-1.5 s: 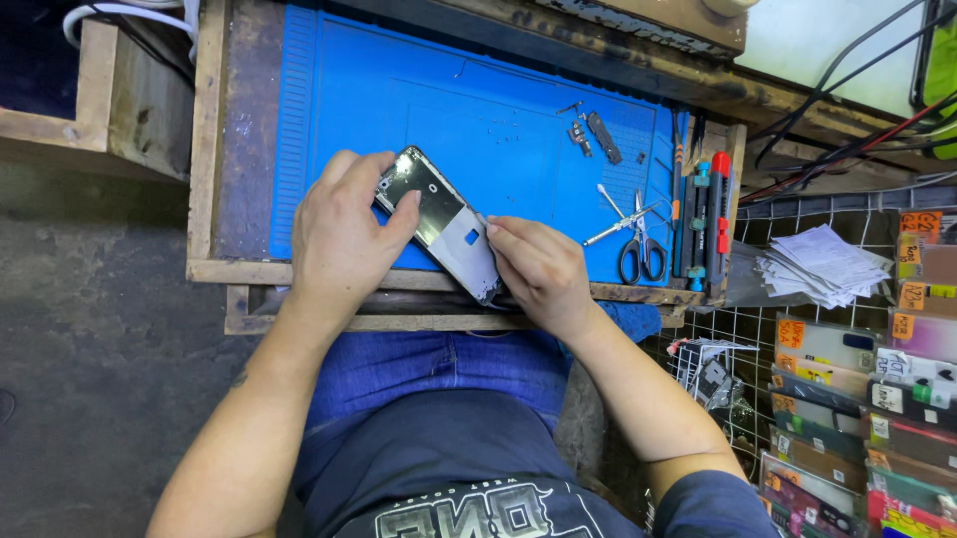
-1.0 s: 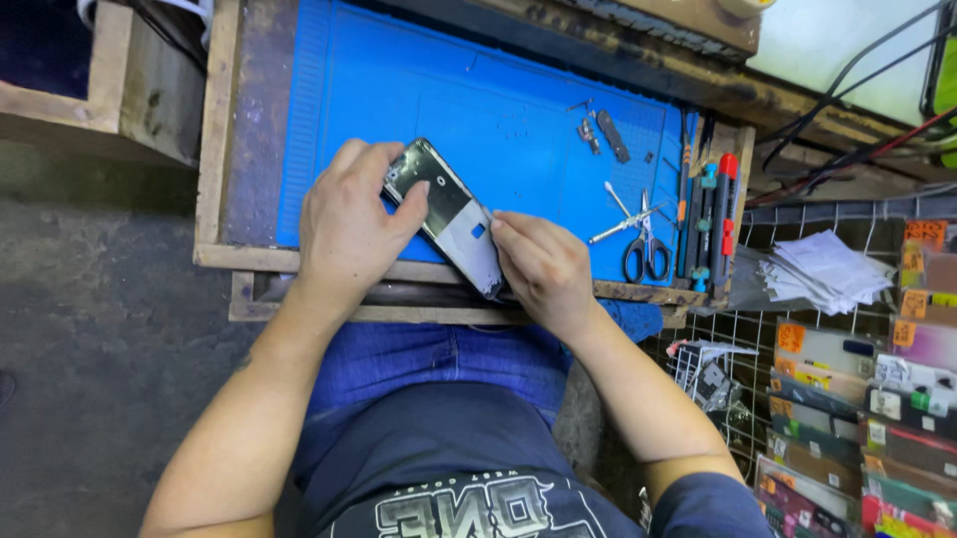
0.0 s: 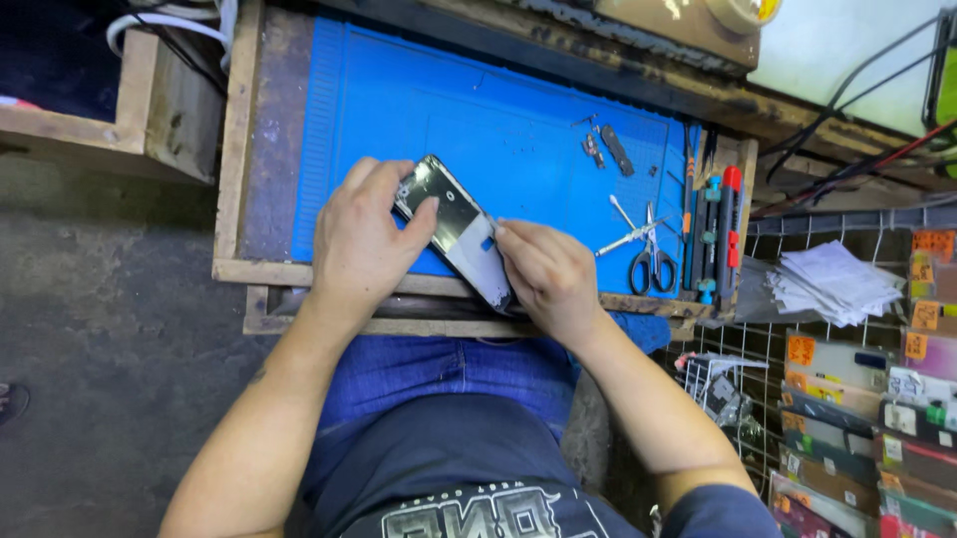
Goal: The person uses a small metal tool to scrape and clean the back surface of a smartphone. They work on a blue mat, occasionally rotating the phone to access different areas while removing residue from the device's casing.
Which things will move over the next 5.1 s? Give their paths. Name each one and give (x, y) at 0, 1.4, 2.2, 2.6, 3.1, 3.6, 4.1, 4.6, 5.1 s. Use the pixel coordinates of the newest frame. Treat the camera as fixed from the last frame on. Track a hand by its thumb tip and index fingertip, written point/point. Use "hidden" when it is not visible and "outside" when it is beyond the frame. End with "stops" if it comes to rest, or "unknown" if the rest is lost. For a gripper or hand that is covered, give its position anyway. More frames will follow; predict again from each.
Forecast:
small metal scraper with brown handle: (493, 226) (473, 191) (521, 221) (505, 226) (468, 187) (456, 174) (503, 192) (475, 194) (477, 201)
right hand: (498, 238)/(494, 218) (486, 219)/(480, 200) (494, 208)/(494, 194) (489, 217)/(488, 205) (478, 214)/(475, 199) (466, 196)/(460, 179) (481, 184)/(479, 169) (485, 221)/(482, 205) (483, 216)/(478, 201)

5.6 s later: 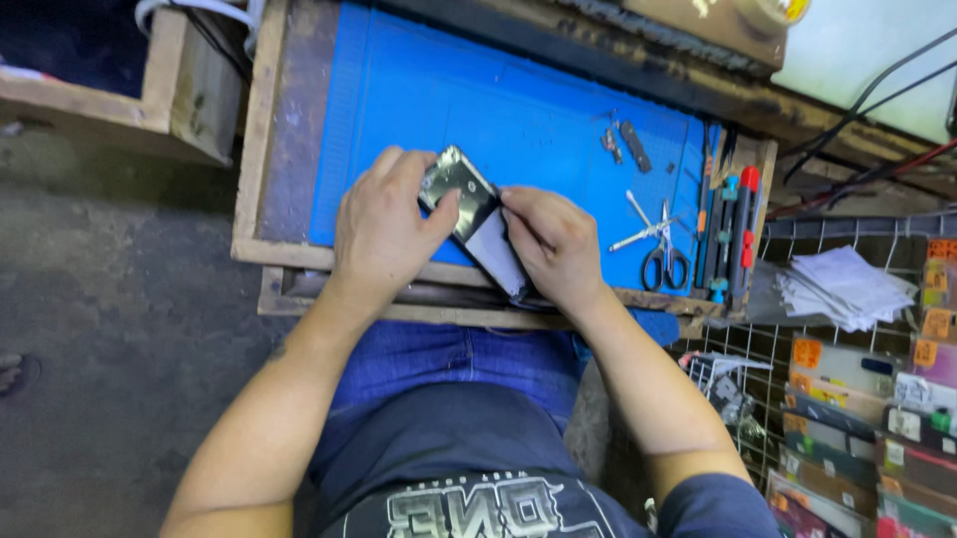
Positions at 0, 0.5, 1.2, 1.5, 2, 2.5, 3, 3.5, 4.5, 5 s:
small metal scraper with brown handle: (520, 220) (511, 204) (508, 193) (506, 201) (482, 170) (481, 179) (499, 211) (520, 171) (469, 153) (469, 154)
right hand: (506, 210)/(503, 193) (506, 209)/(503, 194) (501, 195)/(498, 179) (497, 196)/(493, 181) (492, 194)/(488, 178) (487, 192)/(484, 175) (491, 198)/(486, 184) (503, 171)/(500, 148) (457, 151)/(450, 128) (462, 147)/(455, 125)

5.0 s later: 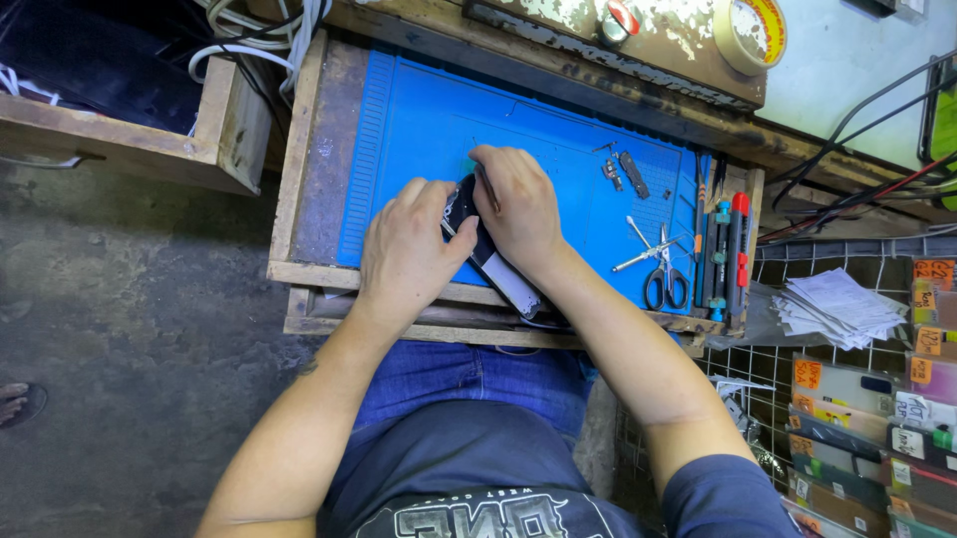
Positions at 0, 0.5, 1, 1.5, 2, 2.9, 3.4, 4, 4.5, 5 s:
opened smartphone frame: (489, 248) (490, 246) (491, 236) (495, 231) (499, 238) (489, 224) (492, 228) (547, 227) stops
small metal scraper with brown handle: (487, 184) (494, 186) (557, 174) (574, 199) (510, 178) (576, 199) (562, 164) (642, 365) (600, 362) (598, 354)
left hand: (473, 222)/(453, 191) (473, 218)/(452, 187) (464, 210)/(440, 178) (459, 221)/(428, 192) (461, 226)/(428, 197) (449, 214)/(418, 176) (455, 218)/(418, 179) (585, 336)/(588, 295) (567, 383)/(565, 375) (569, 373)/(573, 364)
right hand: (481, 177)/(475, 158) (485, 184)/(482, 161) (544, 164)/(544, 145) (565, 205)/(565, 185) (505, 185)/(501, 163) (566, 221)/(565, 205) (557, 200)/(554, 178) (624, 369)/(608, 350) (585, 365)/(567, 361) (587, 355)/(570, 356)

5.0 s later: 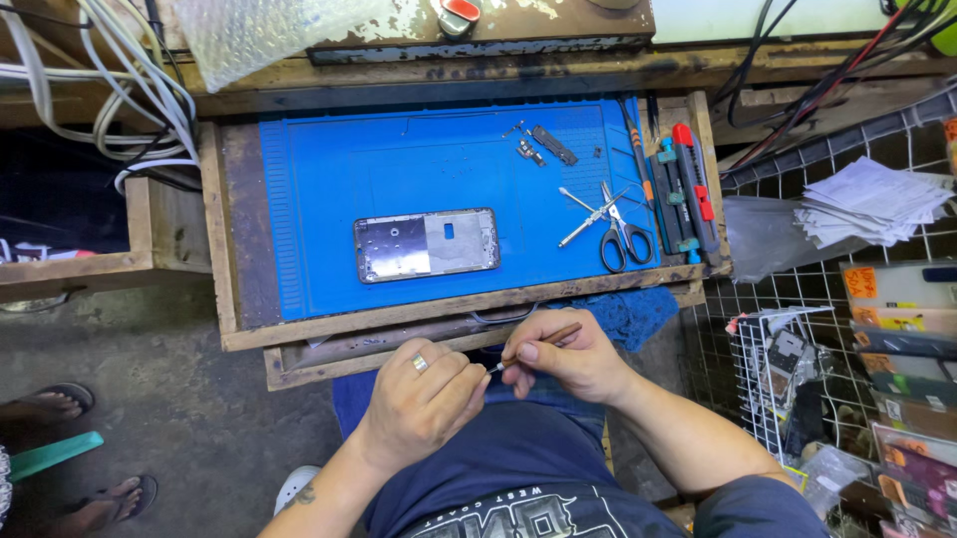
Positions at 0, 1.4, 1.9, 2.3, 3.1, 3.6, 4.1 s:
small metal scraper with brown handle: (541, 344) (516, 223) (520, 222) (514, 219) (516, 221) (495, 219) (502, 217)
left hand: (487, 379)/(482, 372) (445, 267)/(456, 237) (446, 268)/(455, 239) (445, 266)/(454, 238) (443, 275)/(450, 245) (444, 272)/(451, 241) (443, 271)/(443, 243)
right hand: (528, 349)/(516, 354) (518, 233)/(508, 219) (522, 229)/(511, 215) (519, 230)/(507, 217) (510, 227)/(503, 216) (503, 229)/(497, 217) (499, 227)/(490, 215)

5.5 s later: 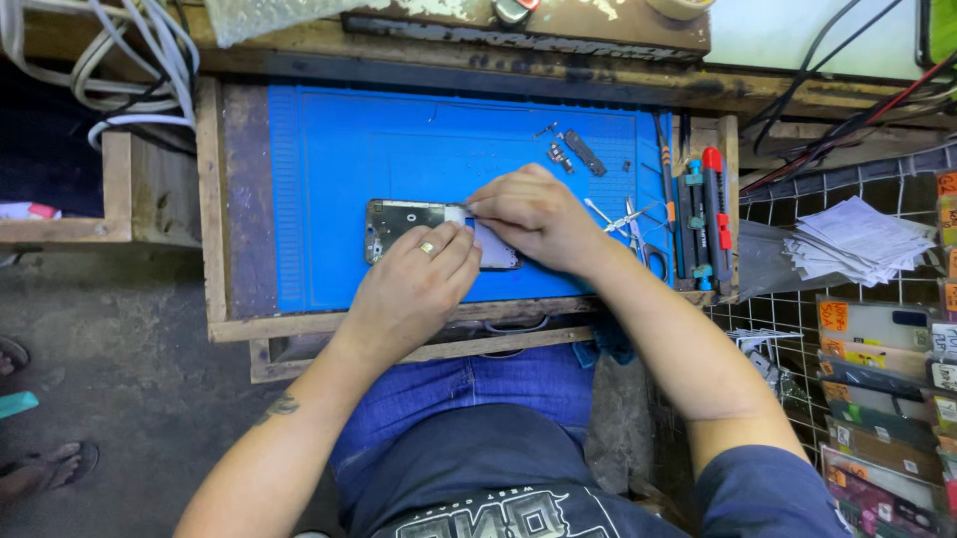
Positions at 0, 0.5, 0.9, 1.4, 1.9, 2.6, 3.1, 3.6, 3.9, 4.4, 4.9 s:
small metal scraper with brown handle: (486, 217) (491, 218) (490, 196) (524, 213) (518, 222) (536, 267) (577, 313) (573, 251) (558, 239) (551, 237) (550, 231)
left hand: (460, 281)/(472, 248) (458, 283)/(467, 244) (458, 285)/(466, 249) (443, 259)/(453, 231) (428, 214)/(424, 214) (291, 321)/(258, 301) (461, 370)/(446, 370) outside/(478, 522) (472, 297)/(479, 254) (473, 274)/(487, 239) (474, 271)/(488, 239)
right hand: (488, 236)/(478, 219) (483, 224)/(475, 210) (465, 198)/(456, 183) (499, 210)/(492, 191) (501, 219)/(495, 199) (514, 261)/(508, 254) (563, 298)/(550, 312) (555, 247)/(549, 235) (533, 236)/(535, 223) (532, 231)/(532, 217) (526, 229)/(525, 217)

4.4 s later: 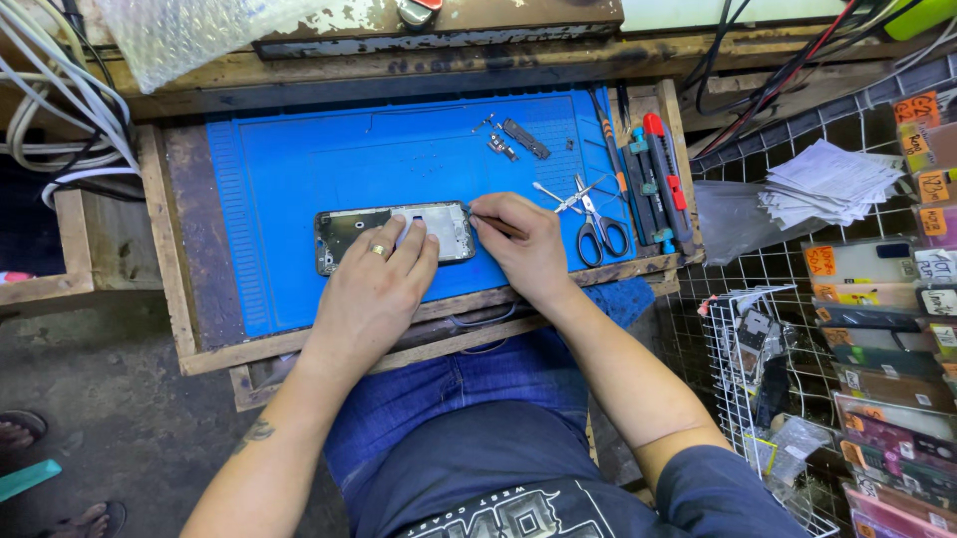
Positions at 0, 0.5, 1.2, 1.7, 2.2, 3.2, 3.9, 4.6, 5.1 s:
opened smartphone frame: (395, 238) (394, 237) (395, 239) (395, 244) (392, 238) (380, 238) (373, 243) (384, 237) (415, 237)
small metal scraper with brown handle: (496, 224) (494, 218) (493, 219) (492, 222) (488, 213) (421, 205) (391, 207) (508, 179) (530, 250)
left hand: (419, 274)/(426, 237) (418, 271)/(426, 237) (420, 271)/(427, 239) (418, 278)/(425, 245) (417, 269)/(424, 236) (410, 274)/(415, 239) (407, 276)/(411, 252) (426, 272)/(420, 243) (447, 405)/(443, 349)
right hand: (476, 221)/(474, 208) (470, 220)/(467, 209) (468, 218)/(465, 208) (468, 220)/(465, 212) (466, 215)/(461, 203) (401, 215)/(393, 206) (376, 219)/(369, 210) (483, 182)/(476, 168) (510, 245)/(510, 229)

